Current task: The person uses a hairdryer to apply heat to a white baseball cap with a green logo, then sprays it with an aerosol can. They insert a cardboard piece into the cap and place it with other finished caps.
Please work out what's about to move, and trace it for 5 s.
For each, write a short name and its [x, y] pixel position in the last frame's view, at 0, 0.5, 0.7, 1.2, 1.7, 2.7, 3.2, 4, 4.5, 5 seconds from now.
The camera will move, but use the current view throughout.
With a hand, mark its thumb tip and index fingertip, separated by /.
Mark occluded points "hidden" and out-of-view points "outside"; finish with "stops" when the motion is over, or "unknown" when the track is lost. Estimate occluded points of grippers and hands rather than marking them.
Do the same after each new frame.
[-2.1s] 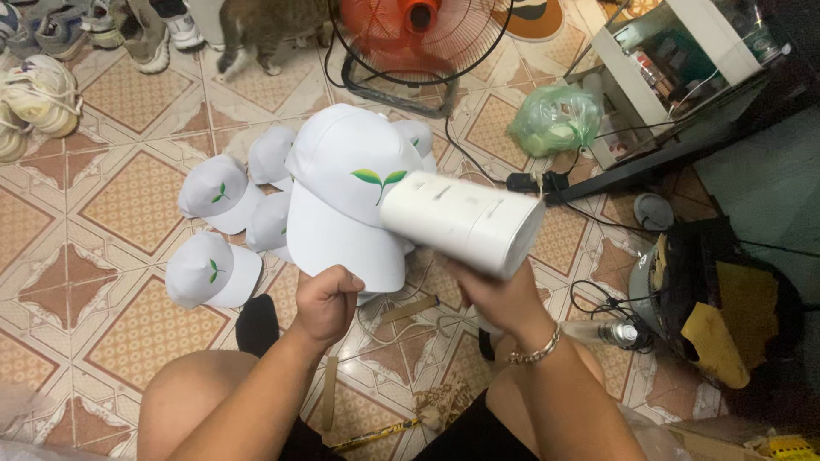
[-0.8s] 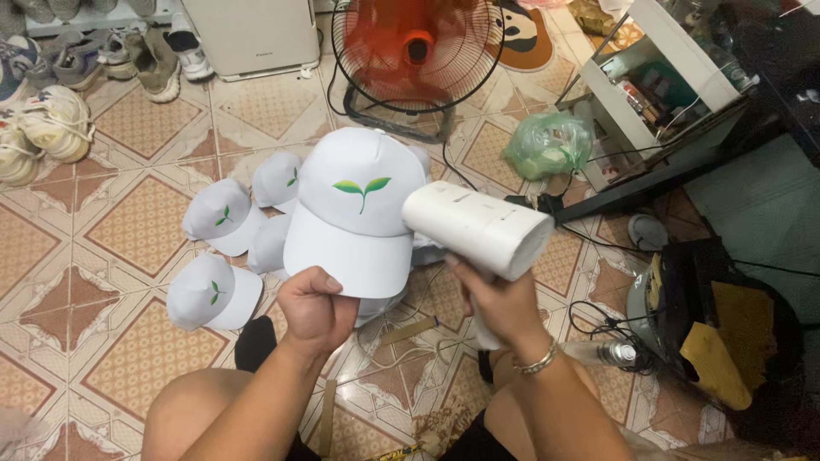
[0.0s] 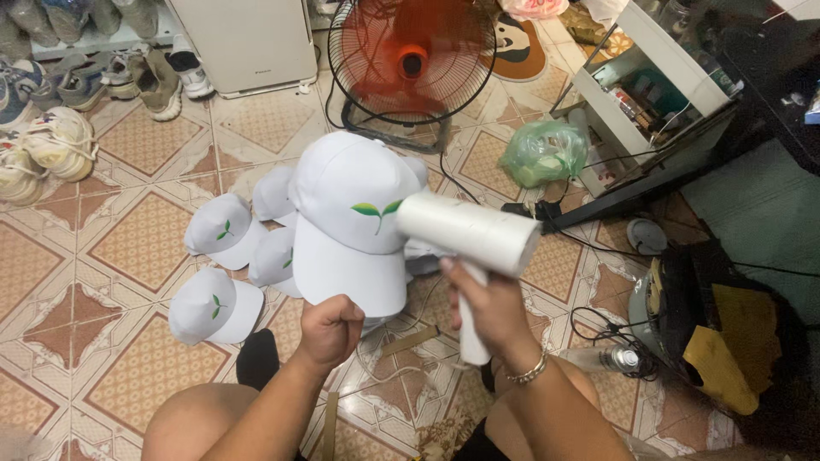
white baseball cap with green sprout logo: [354, 223] [352, 223] [346, 222] [345, 224] [345, 224] [308, 214] [309, 232] [429, 397] outside outside
white handheld hairdryer: [469, 243] [474, 238] [449, 261] [443, 266] [452, 257] [435, 282] [427, 388] [441, 446] stops
left hand: [351, 312]/[352, 286] [352, 311]/[350, 288] [349, 309]/[349, 286] [350, 313]/[354, 289] [349, 310]/[350, 298] [270, 278]/[293, 218] [277, 271]/[295, 228] outside/[401, 372] outside outside
right hand: [445, 265]/[448, 270] [451, 260]/[452, 265] [426, 291]/[429, 289] [423, 295]/[424, 287] [427, 286]/[432, 284] [438, 307]/[440, 311] [443, 414]/[444, 396] outside/[454, 441] outside outside

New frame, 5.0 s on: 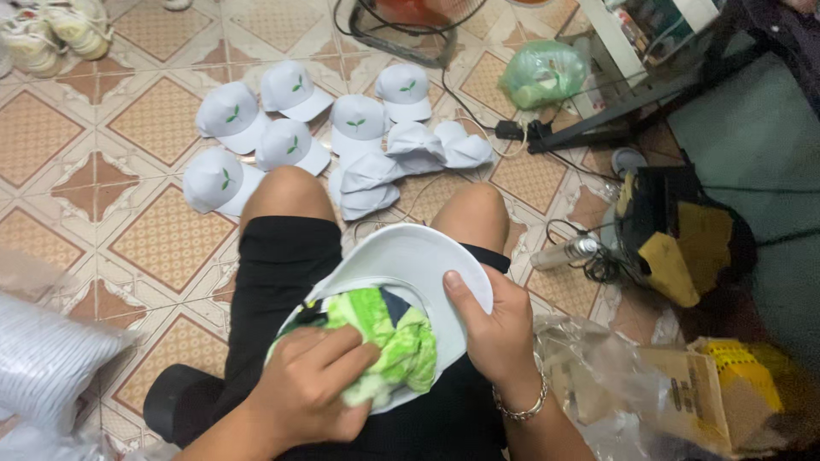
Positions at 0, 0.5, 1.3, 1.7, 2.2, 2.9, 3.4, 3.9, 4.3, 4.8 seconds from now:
white baseball cap with green sprout logo: [391, 307] [515, 189] [423, 225] [370, 232] [367, 241] [363, 257] [364, 268] [369, 267] [367, 269] [348, 258]
watermelon plush toy: [365, 388] [405, 335] [266, 259] stops
green, navy and yellow cloth: [381, 336] [202, 298] [299, 257] [333, 243] stops
left hand: [360, 397]/[371, 352] [340, 308]/[333, 263] [393, 284]/[401, 243] [354, 280]/[364, 247] [341, 289]/[343, 257] [289, 284]/[335, 258] [295, 272]/[341, 253] [297, 274]/[340, 257] [300, 274]/[343, 256] [283, 265]/[327, 245]
right hand: [451, 275]/[444, 274] [557, 241]/[569, 227] [447, 277]/[436, 266] [442, 245]/[388, 243] [449, 236]/[377, 229] [443, 237]/[383, 228] [445, 246]/[383, 231] [464, 248]/[383, 239] [458, 244]/[386, 233] [437, 265]/[407, 253]

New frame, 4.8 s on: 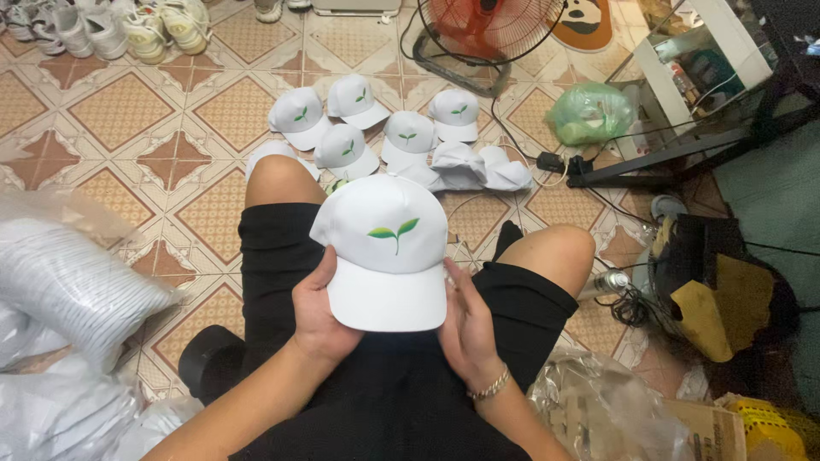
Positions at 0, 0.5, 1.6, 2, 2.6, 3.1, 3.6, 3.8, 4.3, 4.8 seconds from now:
white baseball cap with green sprout logo: [384, 252] [405, 226] [394, 183] [419, 189] [435, 163] [422, 280] [409, 296] [412, 293] stops
silver aerosol can: [606, 282] [606, 282] [606, 282] [592, 227] [784, 216] [534, 333] [483, 292] [492, 290] [491, 287] [485, 286]
left hand: [328, 248]/[367, 237] [346, 239]/[388, 230] [393, 211]/[388, 204] [405, 216]/[406, 213] [411, 245]/[438, 239] [390, 368]/[412, 353] [376, 376]/[389, 365] [378, 377]/[390, 364] [376, 368]/[393, 353] [385, 364]/[394, 352]
right hand: [466, 269]/[438, 258] [449, 278]/[439, 267] [558, 247]/[602, 265] [596, 263]/[636, 280] [682, 330]/[676, 270] [472, 339]/[489, 275] [442, 311]/[455, 252] [448, 307]/[458, 249] [451, 308]/[461, 252] [443, 307]/[456, 249]

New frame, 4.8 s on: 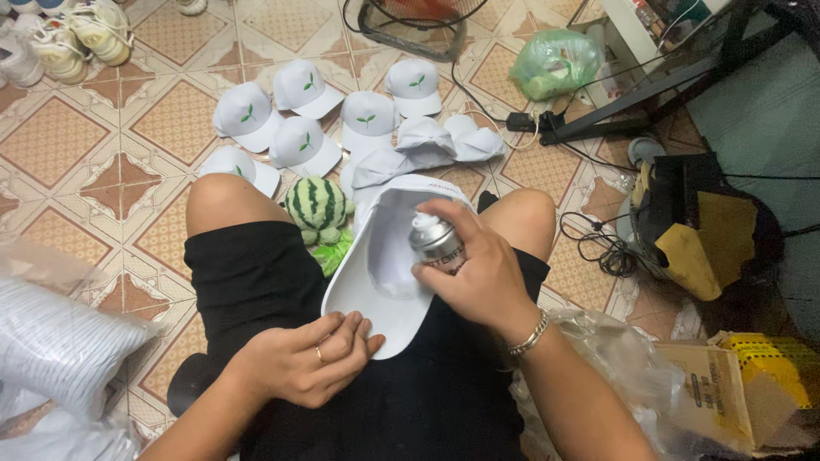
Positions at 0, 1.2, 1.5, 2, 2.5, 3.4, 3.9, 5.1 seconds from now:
white baseball cap with green sprout logo: [391, 262] [348, 210] [347, 206] [358, 208] [366, 201] [357, 195] [322, 167] [209, 121]
silver aerosol can: [438, 245] [427, 265] [427, 269] [437, 254] [444, 216] [448, 231] [541, 270] [637, 287]
left hand: [368, 338]/[374, 325] [346, 252]/[337, 227] [344, 251]/[334, 225] [359, 251]/[348, 222] [384, 249]/[353, 216] [374, 246]/[341, 215] [328, 221]/[303, 190] [166, 132]/[179, 121]
right hand: [419, 274]/[423, 214] [411, 267]/[430, 216] [410, 273]/[427, 221] [416, 263]/[440, 208] [407, 221]/[424, 164] [411, 235]/[429, 177] [530, 225]/[602, 177] [596, 263]/[648, 268]

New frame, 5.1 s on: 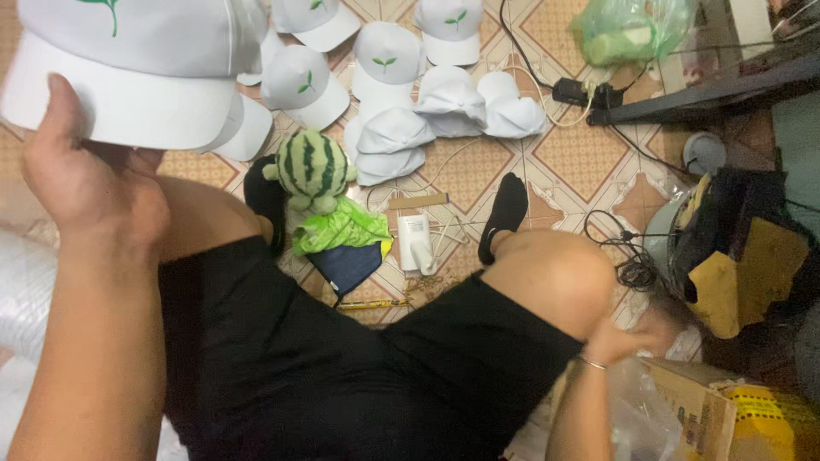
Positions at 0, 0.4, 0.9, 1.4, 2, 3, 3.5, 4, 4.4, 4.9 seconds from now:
white baseball cap with green sprout logo: [135, 58] [304, 76] [288, 54] [291, 75] [326, 65] [358, 353] [375, 344] [379, 349] [387, 352] [397, 346]
silver aerosol can: [660, 323] hidden hidden hidden hidden [569, 316] stops
brown cardboard strip: [418, 201] [418, 201] [418, 196] [425, 182] [545, 230] [466, 383] [558, 438] [380, 297] [369, 331] [367, 355]
left hand: [50, 82]/[81, 49] [277, 85]/[289, 79] [319, 131]/[298, 71] [316, 141]/[292, 78] [350, 189]/[343, 100] [347, 411]/[350, 379] [336, 398]/[365, 381] [344, 390]/[362, 377] [356, 404]/[346, 382] [340, 399]/[281, 319]
right hand: [626, 291]/[685, 315] [467, 202]/[475, 195] [443, 193]/[441, 191] [439, 206]/[434, 186] [565, 194]/[540, 189] [436, 413]/[447, 368] [493, 405]/[508, 401] [392, 323]/[387, 310] [377, 347]/[367, 333] [379, 368]/[381, 349]

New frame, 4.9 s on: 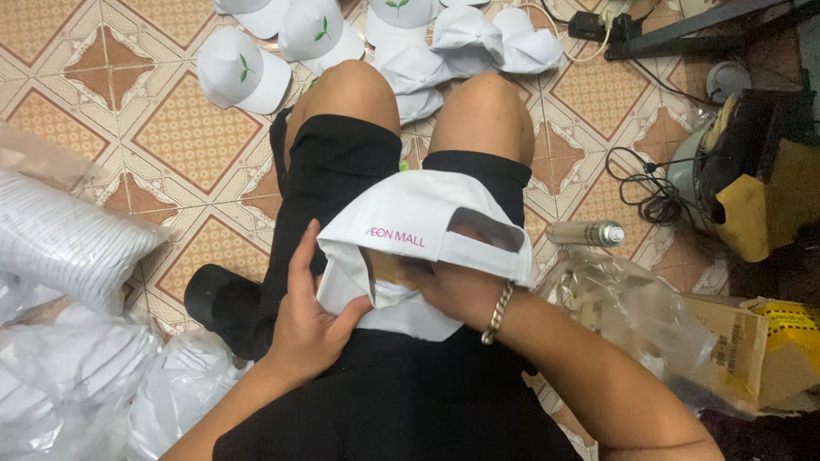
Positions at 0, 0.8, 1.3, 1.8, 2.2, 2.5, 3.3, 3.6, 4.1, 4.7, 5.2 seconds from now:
white baseball cap with green sprout logo: [416, 250] [414, 247] [428, 259] [430, 228] [424, 231] [413, 227] [392, 224] [401, 223] [396, 240] [396, 234] [404, 231]
brown cardboard strip: [389, 268] [393, 276] [396, 282] [405, 263] [411, 251] [396, 243] [393, 239] [396, 243] [391, 247] hidden hidden
left hand: [368, 298]/[309, 227] [381, 286]/[322, 213] [378, 288]/[323, 223] [377, 257]/[306, 206] [382, 242]/[339, 179] [351, 235]/[310, 163] [352, 233]/[341, 245] [350, 231]/[327, 179] [321, 232]/[355, 194] [381, 271]/[391, 226] [420, 257]/[428, 236]
right hand: [401, 270]/[402, 257] [399, 304]/[390, 277] [409, 295]/[421, 276] [434, 281]/[462, 256] [427, 269]/[444, 257] [424, 267]/[447, 248] [441, 237]/[455, 230] [442, 232]/[453, 221] [465, 240]/[449, 222] [428, 265]/[436, 233] [461, 244]/[500, 208]

